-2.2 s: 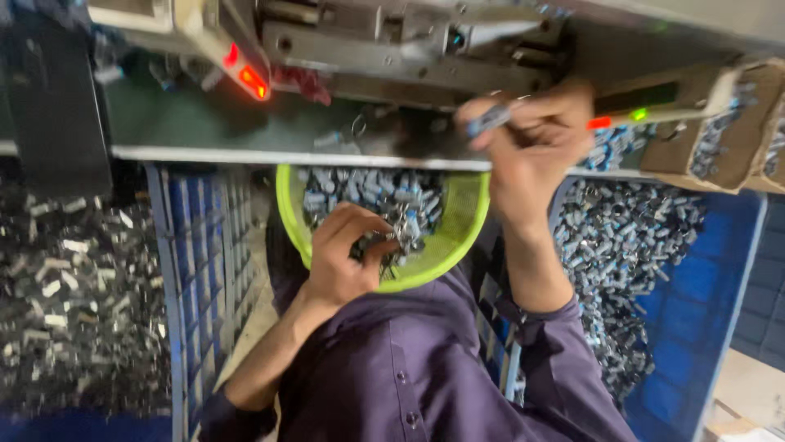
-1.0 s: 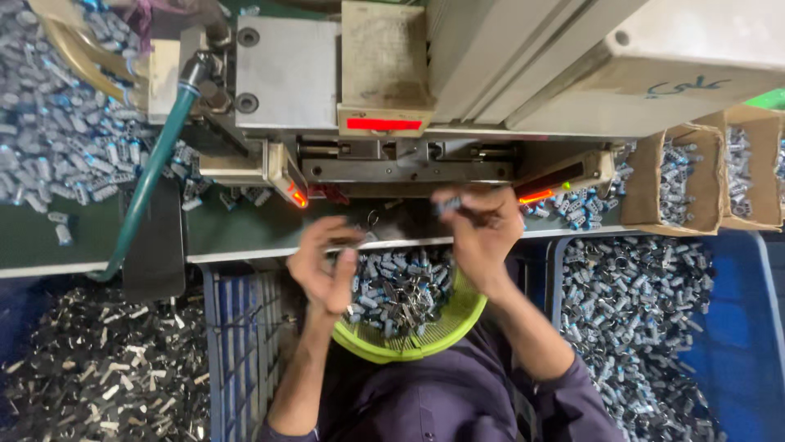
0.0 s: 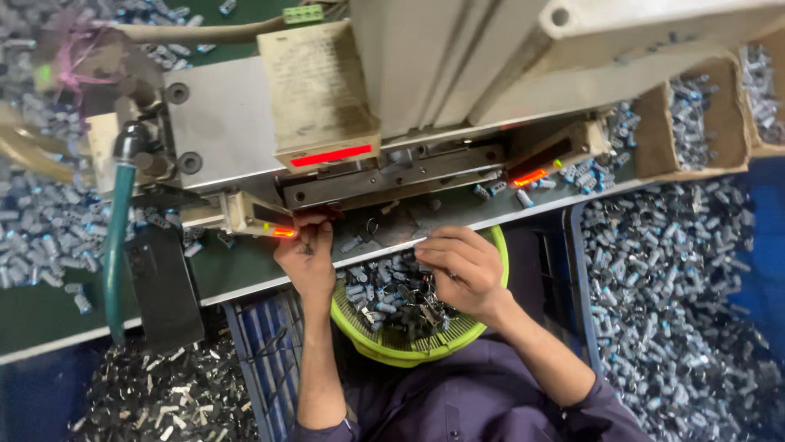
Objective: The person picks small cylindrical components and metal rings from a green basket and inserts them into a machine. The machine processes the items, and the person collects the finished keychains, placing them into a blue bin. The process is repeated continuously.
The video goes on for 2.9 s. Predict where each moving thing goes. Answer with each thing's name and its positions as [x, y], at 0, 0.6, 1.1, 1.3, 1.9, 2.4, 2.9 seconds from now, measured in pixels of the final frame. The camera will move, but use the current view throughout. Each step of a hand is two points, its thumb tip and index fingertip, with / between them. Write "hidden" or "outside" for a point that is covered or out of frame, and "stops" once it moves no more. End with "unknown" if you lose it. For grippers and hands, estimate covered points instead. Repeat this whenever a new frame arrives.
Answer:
right hand: [437, 259]/[423, 253] [438, 322]/[422, 315] [419, 348]/[399, 337] [420, 342]/[401, 334] [414, 342]/[397, 331] [453, 272]/[453, 268] [431, 292]/[443, 274]

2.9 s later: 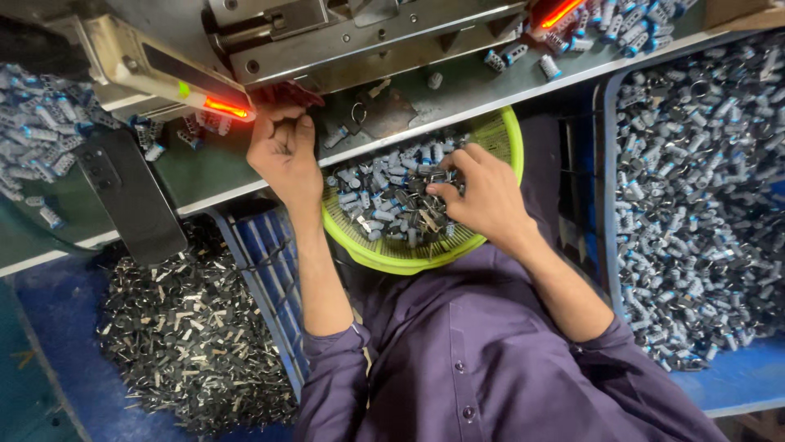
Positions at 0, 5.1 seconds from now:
right hand: [435, 189]/[448, 168] [402, 221]/[393, 197]

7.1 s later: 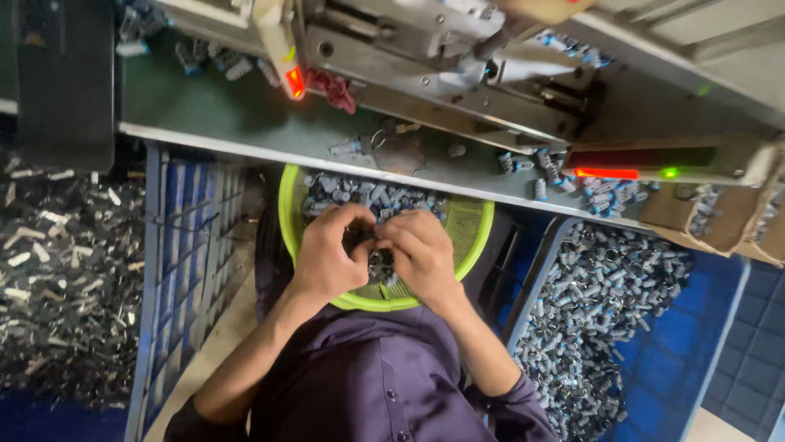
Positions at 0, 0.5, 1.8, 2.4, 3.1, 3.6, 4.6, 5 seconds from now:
grey and blue cylindrical lock core: [379, 230] [425, 221] hidden hidden hidden hidden hidden hidden
grey and blue cylindrical lock core: hidden hidden hidden [373, 234] [390, 227] [497, 164] hidden hidden
right hand: [387, 239]/[384, 230] [423, 220]/[438, 222] [479, 136]/[482, 145] [380, 232]/[385, 225] [395, 223]/[403, 213] [489, 153]/[517, 158] [405, 235]/[389, 216] [396, 265]/[389, 242]

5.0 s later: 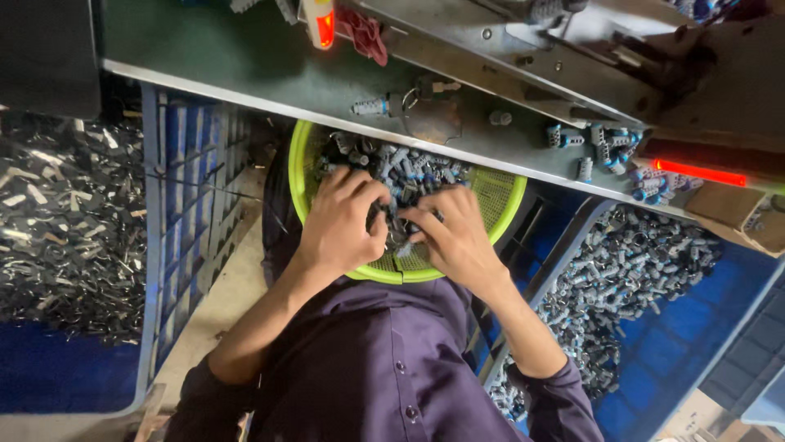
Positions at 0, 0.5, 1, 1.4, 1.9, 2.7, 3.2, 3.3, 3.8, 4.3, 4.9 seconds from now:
grey and blue cylindrical lock core: hidden [433, 215] [549, 132] [520, 13] hidden hidden hidden hidden hidden hidden hidden
grey and blue cylindrical lock core: hidden hidden hidden hidden [431, 217] [488, 340] hidden hidden hidden hidden hidden
grey and blue cylindrical lock core: hidden hidden hidden hidden hidden hidden [439, 213] [438, 210] [528, 63] [534, 20] hidden
left hand: [381, 216]/[380, 203] [417, 220]/[413, 221] [429, 216]/[427, 202] [420, 168]/[418, 171] [422, 204]/[427, 212] [473, 301]/[484, 312] [423, 216]/[433, 198] [418, 214]/[424, 200] [383, 194]/[405, 191] [393, 182]/[399, 180] [393, 185]/[403, 181]
right hand: [412, 236]/[406, 211] [431, 219]/[434, 206] [549, 130]/[572, 122] [537, 29]/[542, 6] [485, 198]/[482, 189] [435, 217]/[446, 207] [437, 217]/[450, 210] [445, 214]/[451, 204] [535, 102]/[551, 87] [548, 59]/[551, 49] [414, 230]/[418, 208]

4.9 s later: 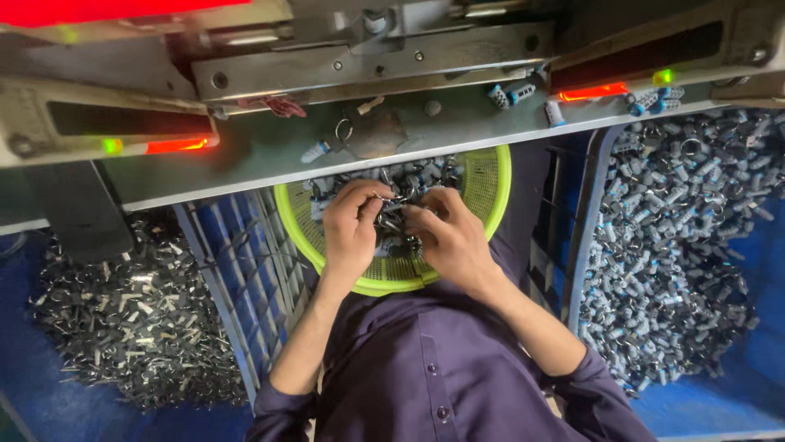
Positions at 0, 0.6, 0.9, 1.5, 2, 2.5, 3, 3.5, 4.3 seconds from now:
grey and blue cylindrical lock core: hidden hidden hidden [438, 235] [435, 82] hidden hidden hidden hidden
grey and blue cylindrical lock core: hidden hidden hidden hidden hidden hidden hidden [424, 208] [495, 194]
left hand: [380, 199]/[386, 192] [397, 218]/[391, 197] [398, 217]/[393, 196] [450, 239]/[441, 220] [254, 151]/[266, 141] [300, 136]/[292, 138] [389, 231]/[406, 209] [412, 240]/[411, 213] [350, 233]/[361, 207]
right hand: [419, 231]/[409, 211] [426, 228]/[406, 214] [441, 213]/[448, 202] [451, 226]/[432, 210] [446, 84]/[437, 80] [416, 50]/[386, 46] [426, 242]/[425, 220] [433, 216]/[432, 204] [488, 197]/[510, 185]

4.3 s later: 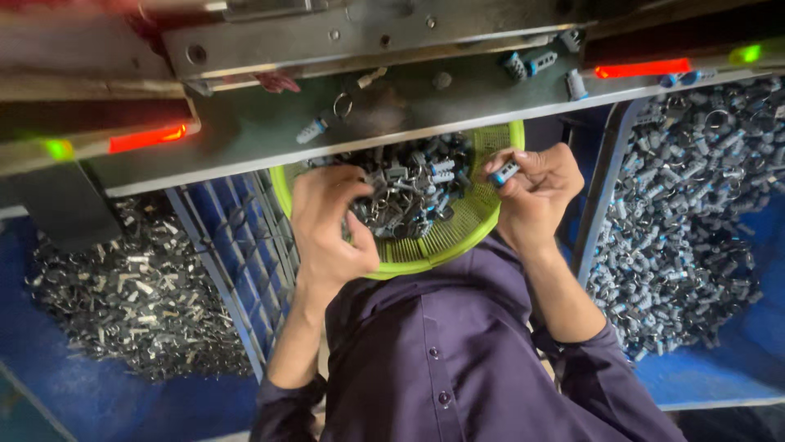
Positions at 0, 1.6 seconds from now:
left hand: [351, 215]/[363, 188] [362, 203]/[360, 189]

